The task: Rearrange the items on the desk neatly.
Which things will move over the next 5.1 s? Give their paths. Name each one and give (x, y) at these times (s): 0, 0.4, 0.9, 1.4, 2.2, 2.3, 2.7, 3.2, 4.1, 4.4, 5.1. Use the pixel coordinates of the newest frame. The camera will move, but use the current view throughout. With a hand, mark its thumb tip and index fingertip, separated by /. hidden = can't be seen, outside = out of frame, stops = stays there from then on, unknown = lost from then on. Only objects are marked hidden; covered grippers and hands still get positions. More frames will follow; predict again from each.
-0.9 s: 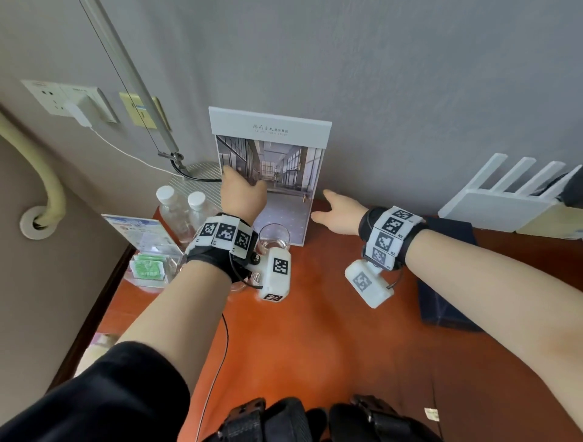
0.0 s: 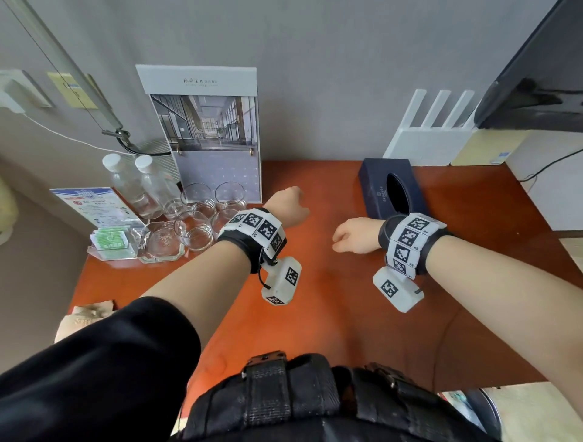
dark blue tissue box: (394, 196) (394, 196) (394, 196) (397, 201) (392, 203) (391, 204) (372, 204) (324, 204) (291, 197) stops
left hand: (303, 207)/(301, 196) (345, 233)/(334, 230) (391, 213)/(376, 205) (394, 201)/(373, 194) (394, 206)/(376, 204) (393, 208)/(375, 206) (374, 207)/(356, 207) (322, 208)/(305, 206) (286, 200)/(272, 198) (285, 198)/(268, 193) (280, 221)/(269, 200)
right hand: (331, 245)/(334, 240) (379, 242)/(377, 241) (435, 205)/(436, 204) (418, 203)/(423, 188) (403, 204)/(409, 202) (402, 204)/(408, 203) (384, 203)/(391, 200) (334, 202)/(346, 200) (299, 195)/(310, 194) (299, 195)/(310, 193) (307, 217)/(316, 207)

